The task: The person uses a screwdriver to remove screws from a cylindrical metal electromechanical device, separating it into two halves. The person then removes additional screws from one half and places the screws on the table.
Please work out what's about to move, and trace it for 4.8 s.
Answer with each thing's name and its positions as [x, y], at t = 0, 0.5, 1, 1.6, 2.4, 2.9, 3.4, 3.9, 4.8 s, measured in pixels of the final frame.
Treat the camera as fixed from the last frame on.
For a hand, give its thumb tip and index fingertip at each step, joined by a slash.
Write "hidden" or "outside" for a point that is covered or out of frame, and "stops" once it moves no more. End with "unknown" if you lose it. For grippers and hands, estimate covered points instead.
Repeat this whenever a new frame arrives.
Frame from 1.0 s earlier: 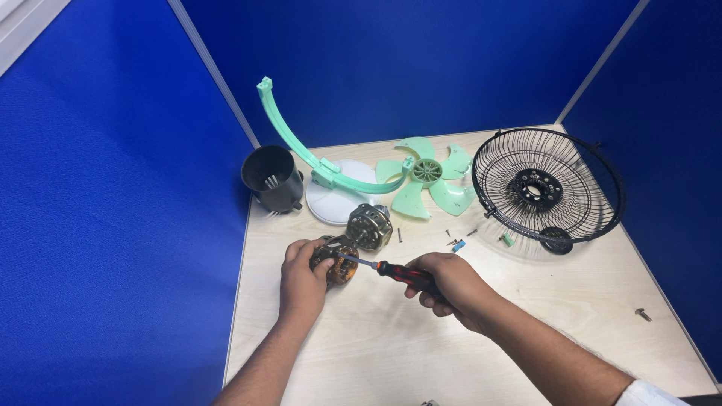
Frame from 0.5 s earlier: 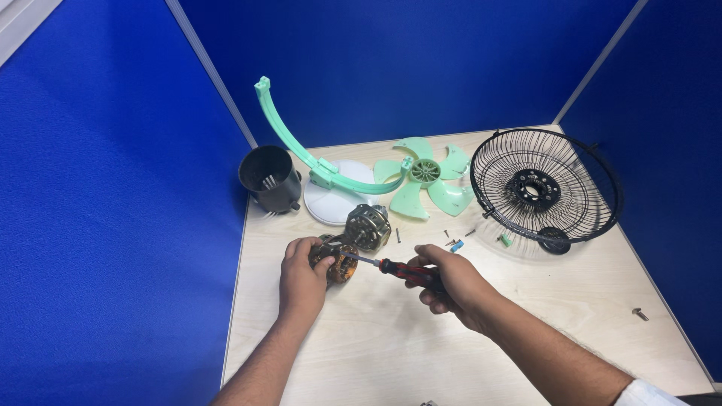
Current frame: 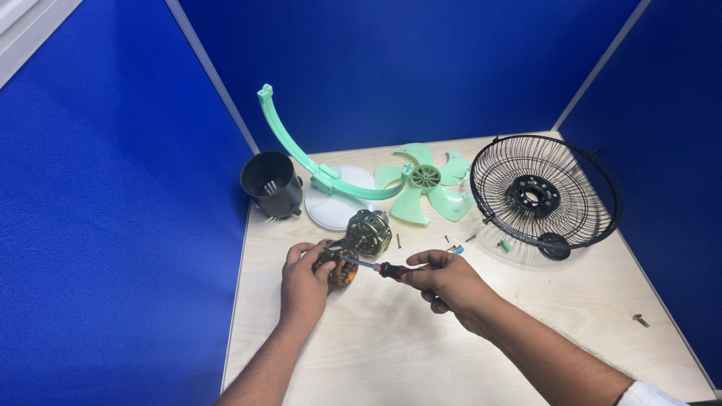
red and black screwdriver: [394, 272] [395, 273] [396, 273] [395, 273] [395, 274] [394, 274] [400, 276] [400, 279] [359, 239]
left hand: [332, 264]/[324, 244] [332, 264]/[322, 249] [333, 263]/[320, 249] [333, 262]/[318, 248] [332, 261]/[315, 246] [329, 260]/[321, 244] [318, 254]/[319, 249] stops
right hand: [405, 275]/[406, 267] [409, 273]/[410, 271] [420, 266]/[406, 278] [429, 257]/[409, 279] [423, 266]/[406, 276] [408, 281]/[405, 274] [416, 279]/[411, 280] [417, 279]/[409, 284] [347, 261]/[351, 261]

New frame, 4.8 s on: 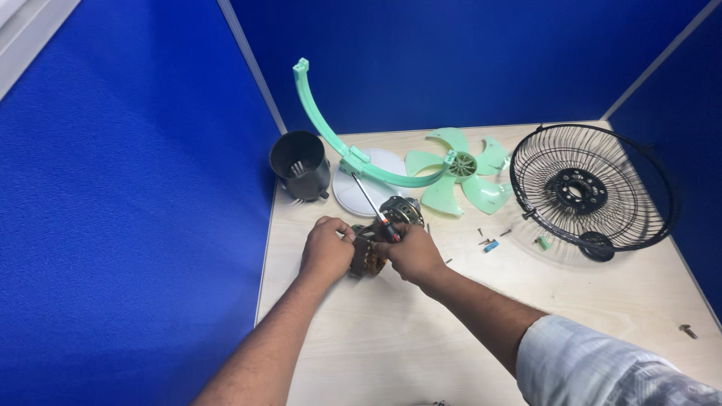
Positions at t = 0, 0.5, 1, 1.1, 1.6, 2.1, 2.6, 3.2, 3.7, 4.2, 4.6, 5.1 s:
red and black screwdriver: [388, 227] [379, 230] [387, 229] [387, 228] [404, 225] [405, 224] [409, 222] [462, 253] [500, 250] [501, 240] [503, 245] [510, 238]
motor half with copper coils: [365, 251] [365, 252] [367, 253] [367, 253] [365, 249] [364, 249] [361, 242] [348, 233] stops
long thin screw: hidden hidden hidden hidden hidden hidden hidden [438, 263] [472, 256] [469, 246] [478, 244] [478, 244]
small metal nut: hidden hidden hidden hidden hidden hidden hidden hidden [444, 257] [464, 228] stops
left hand: [349, 238]/[348, 239] [349, 239]/[348, 239] [355, 240]/[354, 238] [354, 238]/[352, 238] [336, 235]/[335, 233] [328, 251]/[333, 250] [354, 254]/[352, 252] [395, 259]/[393, 255] [440, 263]/[439, 262] [437, 249]/[433, 245] [432, 204]/[412, 189] [440, 157]/[433, 155]
right hand: [374, 247]/[378, 247] [368, 247]/[374, 243] [369, 242]/[373, 244] [372, 245]/[377, 248] [387, 240]/[397, 249] [394, 238]/[399, 247] [399, 233]/[392, 242] [447, 266]/[450, 273] [479, 260]/[478, 265] [478, 250]/[480, 250] [481, 252]/[482, 256] [486, 240]/[491, 248]

